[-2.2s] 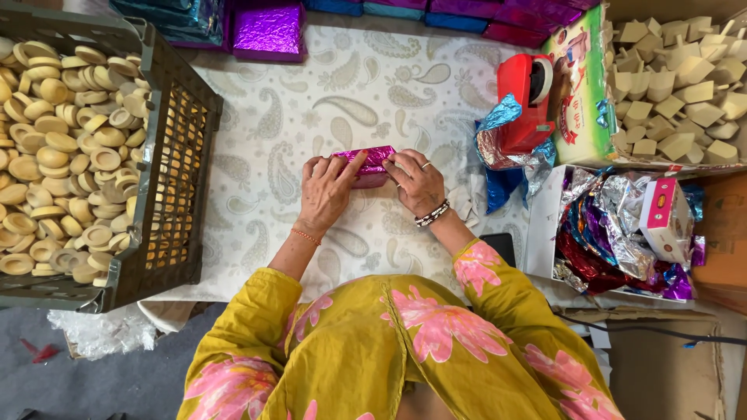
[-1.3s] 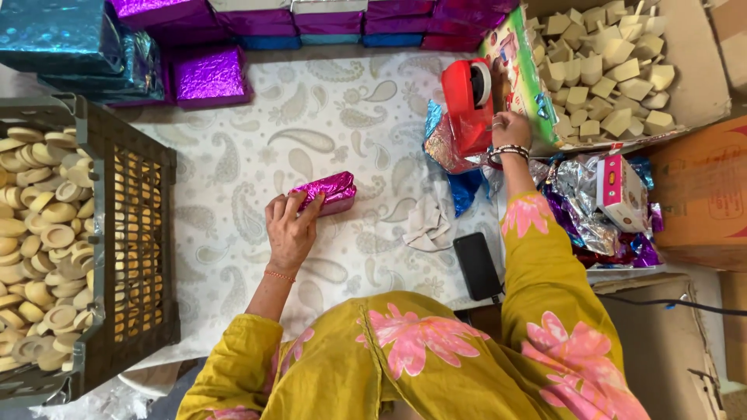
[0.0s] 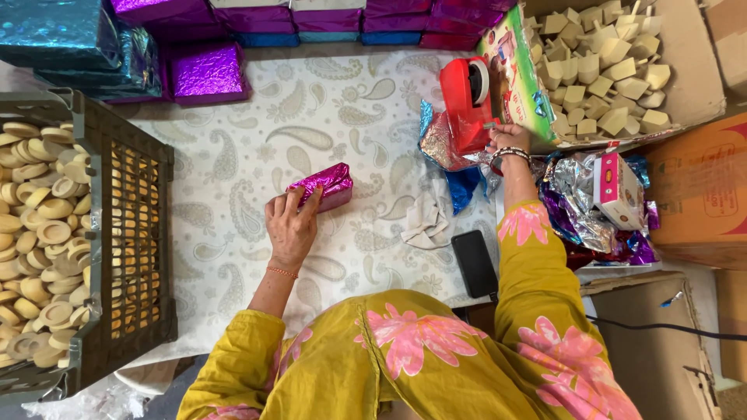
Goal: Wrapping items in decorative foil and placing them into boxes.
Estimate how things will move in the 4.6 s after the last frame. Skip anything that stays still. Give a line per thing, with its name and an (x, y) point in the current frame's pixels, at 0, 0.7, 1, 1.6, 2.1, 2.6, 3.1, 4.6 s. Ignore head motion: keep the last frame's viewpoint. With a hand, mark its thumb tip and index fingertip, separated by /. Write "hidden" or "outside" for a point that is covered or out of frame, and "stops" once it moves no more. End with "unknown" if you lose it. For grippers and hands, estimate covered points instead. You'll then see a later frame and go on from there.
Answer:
right hand: (490, 128)/(492, 127) (499, 130)/(495, 129) (488, 131)/(488, 135) (486, 139)/(485, 141) (495, 126)/(488, 135) (510, 126)/(491, 137) (496, 128)/(487, 135) (494, 130)/(491, 133)

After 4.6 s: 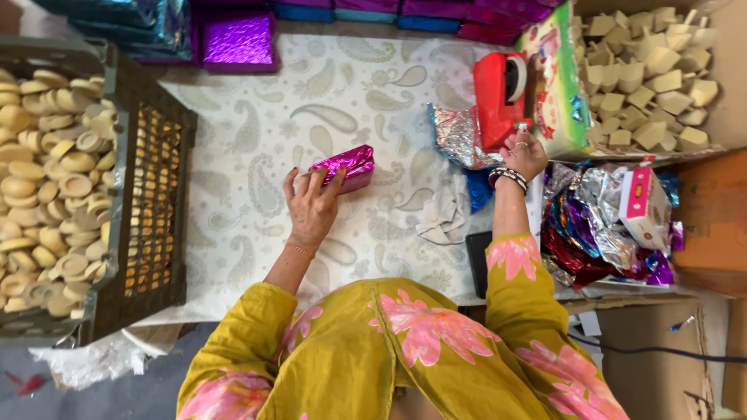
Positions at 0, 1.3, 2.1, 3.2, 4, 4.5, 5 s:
small box wrapped in magenta foil: (344, 170) (341, 164) (340, 165) (336, 165) (367, 163) (372, 181) (373, 180)
left hand: (330, 184)/(342, 167) (328, 188)/(342, 170) (337, 183)/(331, 161) (336, 181)/(316, 148) (341, 192)/(335, 181) (342, 189)/(339, 171) (341, 166)/(346, 160)
right hand: (526, 131)/(522, 134) (358, 170)/(376, 178) (379, 188)/(391, 201) (401, 205)/(396, 206) (389, 178)/(388, 166) (392, 200)/(392, 173) (391, 201)/(392, 177)

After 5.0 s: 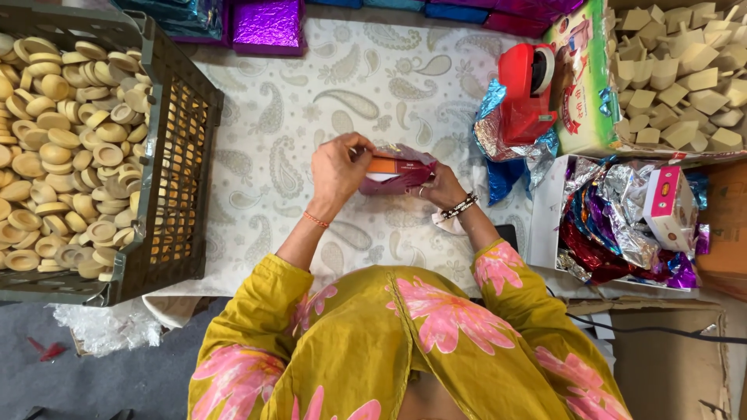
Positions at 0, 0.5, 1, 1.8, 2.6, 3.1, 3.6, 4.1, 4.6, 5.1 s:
small box wrapped in magenta foil: (394, 170) (397, 157) stops
left hand: (365, 153)/(370, 147) (366, 155)/(356, 130) (390, 136)/(394, 131) (384, 167)/(377, 138) (388, 133)/(384, 119) (371, 171)/(370, 149) (377, 171)/(378, 156) (374, 172)/(362, 151) (376, 171)/(372, 157) (377, 174)/(379, 160)
right hand: (410, 193)/(412, 169) (414, 175)/(411, 144) (415, 177)/(413, 141) (423, 175)/(433, 147) (421, 176)/(433, 147) (421, 172)/(429, 151) (416, 175)/(419, 152) (416, 172)/(432, 156) (421, 173)/(418, 157) (412, 169)/(416, 152)

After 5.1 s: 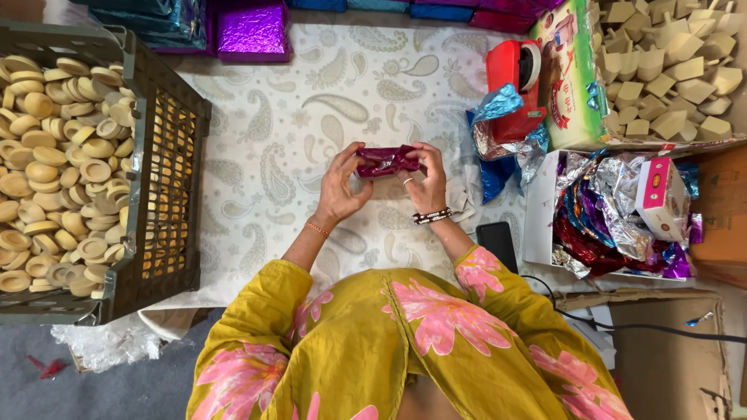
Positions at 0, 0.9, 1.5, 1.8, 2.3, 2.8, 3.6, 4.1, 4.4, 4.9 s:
left hand: (367, 180)/(368, 166) (373, 169)/(376, 159) (365, 174)/(376, 167) (366, 172)/(374, 166) (371, 169)/(369, 164) (369, 163)/(366, 153) (366, 168)/(371, 159) (374, 183)/(371, 163) (374, 181)/(372, 165) (373, 175)/(371, 162)

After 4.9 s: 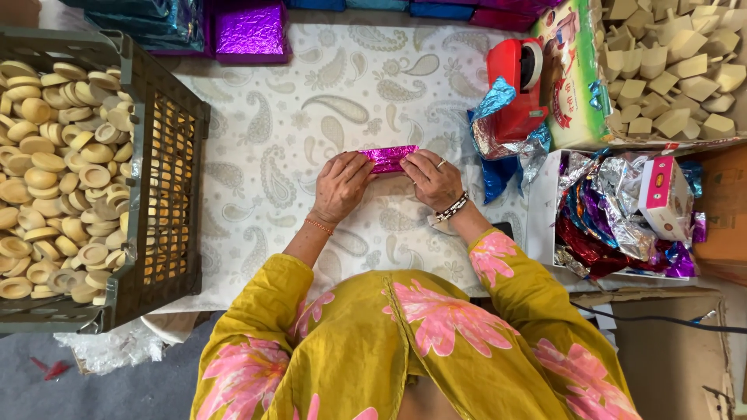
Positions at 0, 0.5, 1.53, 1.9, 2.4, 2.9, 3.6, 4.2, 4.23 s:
right hand: (410, 170)/(403, 161) (409, 170)/(402, 159) (535, 124)/(537, 120) (544, 108)/(548, 105) (534, 102)/(537, 104) (540, 104)/(540, 103) (536, 120)/(545, 118) (537, 120)/(533, 128) (536, 121)/(533, 128)

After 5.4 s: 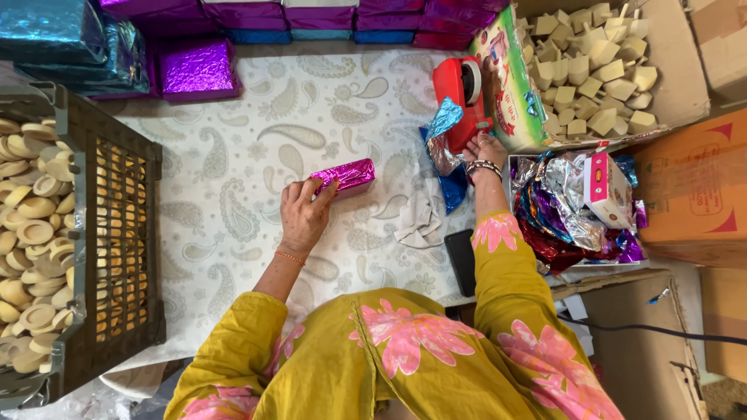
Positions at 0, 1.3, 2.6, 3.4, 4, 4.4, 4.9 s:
small box wrapped in magenta foil: (342, 178) (343, 174) (341, 176) (341, 178) (323, 187) (306, 200) (299, 220)
left hand: (331, 193)/(336, 182) (329, 197)/(336, 182) (330, 201)/(338, 185) (332, 196)/(336, 182) (312, 208)/(313, 195) (293, 220)/(284, 205) (285, 237)/(267, 220)
right hand: (481, 131)/(480, 134) (354, 180)/(354, 185) (350, 181)/(357, 186) (366, 192)/(380, 200) (353, 202)/(352, 163) (328, 219)/(326, 187) (322, 231)/(321, 214)

